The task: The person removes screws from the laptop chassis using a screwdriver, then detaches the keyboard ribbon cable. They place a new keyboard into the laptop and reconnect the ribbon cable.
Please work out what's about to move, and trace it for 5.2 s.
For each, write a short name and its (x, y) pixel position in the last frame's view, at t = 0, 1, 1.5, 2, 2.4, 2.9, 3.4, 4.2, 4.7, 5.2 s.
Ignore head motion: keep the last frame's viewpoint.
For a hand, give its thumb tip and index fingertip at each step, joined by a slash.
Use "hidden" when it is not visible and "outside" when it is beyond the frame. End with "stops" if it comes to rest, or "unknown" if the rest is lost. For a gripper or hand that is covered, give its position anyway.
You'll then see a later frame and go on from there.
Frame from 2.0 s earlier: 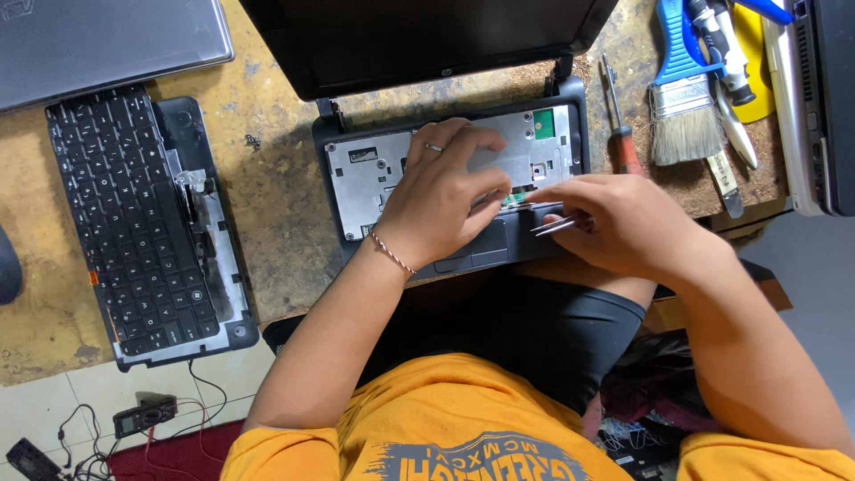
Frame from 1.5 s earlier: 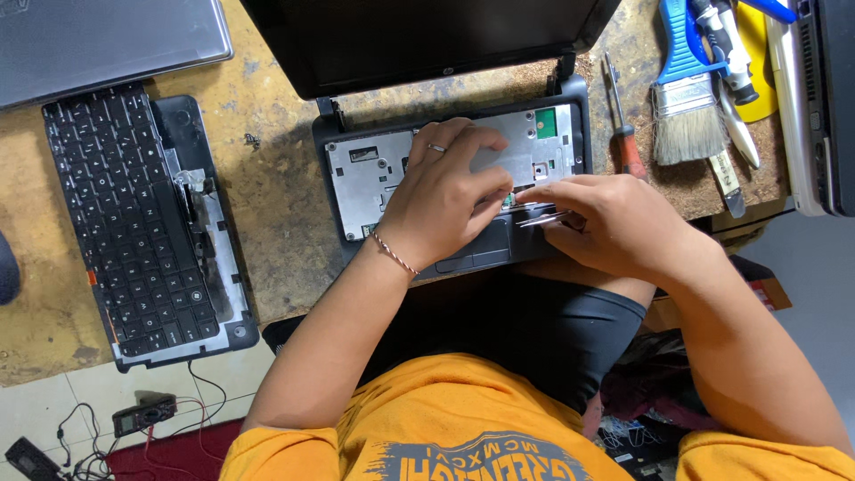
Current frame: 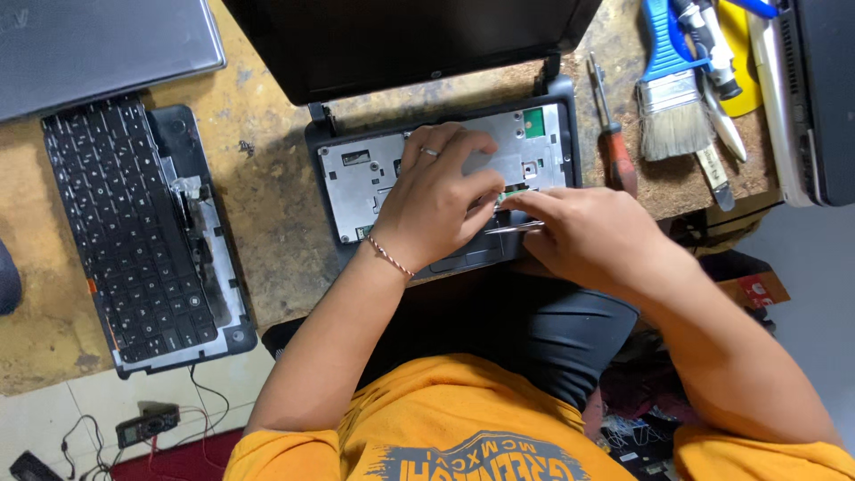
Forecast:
metal tweezers: (517, 228) (561, 189) stops
left hand: (495, 196)/(492, 190) (517, 217)/(515, 200) (517, 216)/(515, 202) (517, 215)/(522, 202) (515, 226)/(535, 198) (516, 233)/(525, 206) (510, 221)/(525, 189) (514, 219)/(529, 196) stops
right hand: (534, 237)/(517, 205) (590, 199)/(579, 183) (573, 194)/(577, 190) (578, 191)/(576, 185) (576, 195)/(574, 187) (577, 194)/(568, 185) (578, 196)/(571, 189) (583, 198)/(586, 191) (583, 197)/(582, 188) (578, 194)/(571, 189)

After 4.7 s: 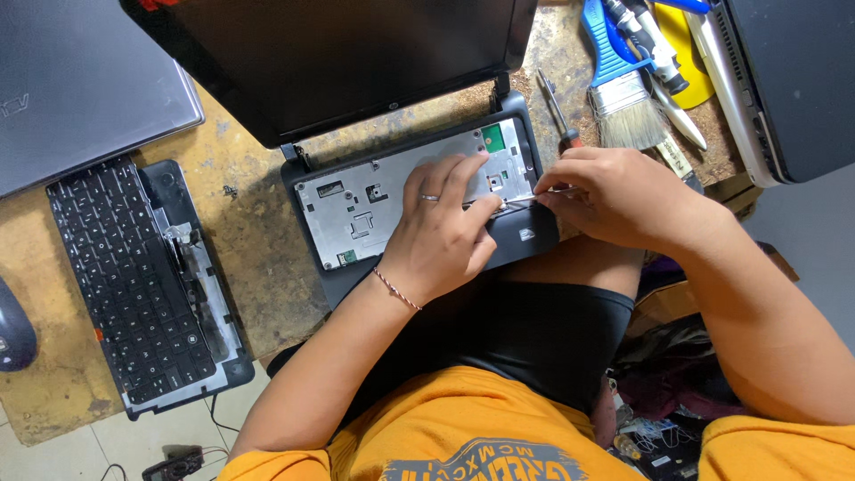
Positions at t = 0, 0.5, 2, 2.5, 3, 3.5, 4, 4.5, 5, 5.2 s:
black laptop keyboard: (130, 281) (130, 281) (130, 281) (130, 281) (130, 281) (75, 308) (248, 265) (484, 214) (480, 148) (496, 313)
metal tweezers: (530, 198) (529, 199) (541, 118) (570, 135) stops
left hand: (480, 229)/(492, 203) (482, 230)/(490, 208) (481, 229)/(497, 207) (490, 247)/(502, 224) (260, 270)/(210, 264) (205, 352)/(119, 358) (250, 469)/(304, 302) (399, 385)/(423, 229) (409, 308)/(330, 200) (362, 260)/(382, 251)
right hand: (548, 202)/(547, 194) (544, 200)/(538, 195) (548, 152)/(548, 140) (580, 160)/(589, 134) (410, 287)/(395, 258) (264, 346)/(229, 322) (357, 316)/(350, 232) (502, 228)/(552, 146) (553, 195)/(580, 198) (535, 234)/(543, 219)

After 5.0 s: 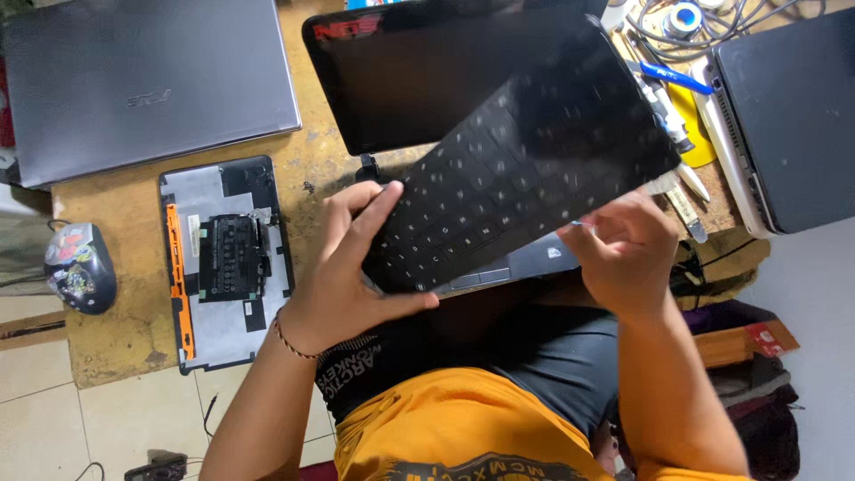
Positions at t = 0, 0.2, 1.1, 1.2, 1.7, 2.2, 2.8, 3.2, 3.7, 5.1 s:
black laptop keyboard: (514, 167) (513, 304) (489, 288) stops
left hand: (436, 299)/(394, 192) (400, 255)/(418, 249) (409, 311)/(440, 280) (427, 329)/(441, 281) (514, 238)/(509, 233) (509, 231)/(506, 234) (510, 229)/(504, 234) (508, 232)/(509, 231) (507, 240)/(508, 229) (506, 239)/(506, 233)
right hand: (566, 222)/(588, 228) (548, 252)/(556, 239) (525, 233)/(526, 227) (528, 230)/(527, 226) (530, 231)/(532, 230) (533, 224)/(534, 223) (535, 224)/(536, 225) (537, 226)/(538, 229) (535, 227)/(539, 231) (534, 224)/(546, 235)

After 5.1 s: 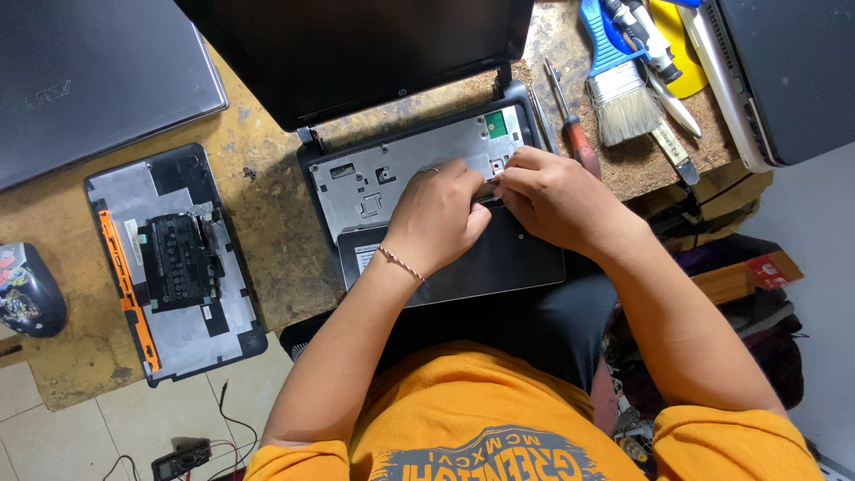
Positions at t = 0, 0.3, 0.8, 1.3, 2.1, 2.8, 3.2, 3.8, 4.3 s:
black laptop keyboard: (454, 258) (454, 260) (460, 259) (462, 244) (428, 167) (435, 176) (434, 173) stops
left hand: (474, 206)/(473, 200) (474, 207)/(474, 202) (482, 230)/(476, 168) (437, 301)/(439, 227) (320, 206)/(300, 156) (321, 216)/(302, 169) (324, 213)/(304, 162) (327, 223)/(302, 162) (341, 222)/(307, 162)
right hand: (501, 186)/(515, 197) (503, 188)/(516, 198) (498, 197)/(504, 162) (531, 199)/(547, 171) (532, 137)/(531, 88) (535, 141)/(533, 96) (519, 148)/(524, 90) (515, 152)/(514, 98) (506, 157)/(511, 97)

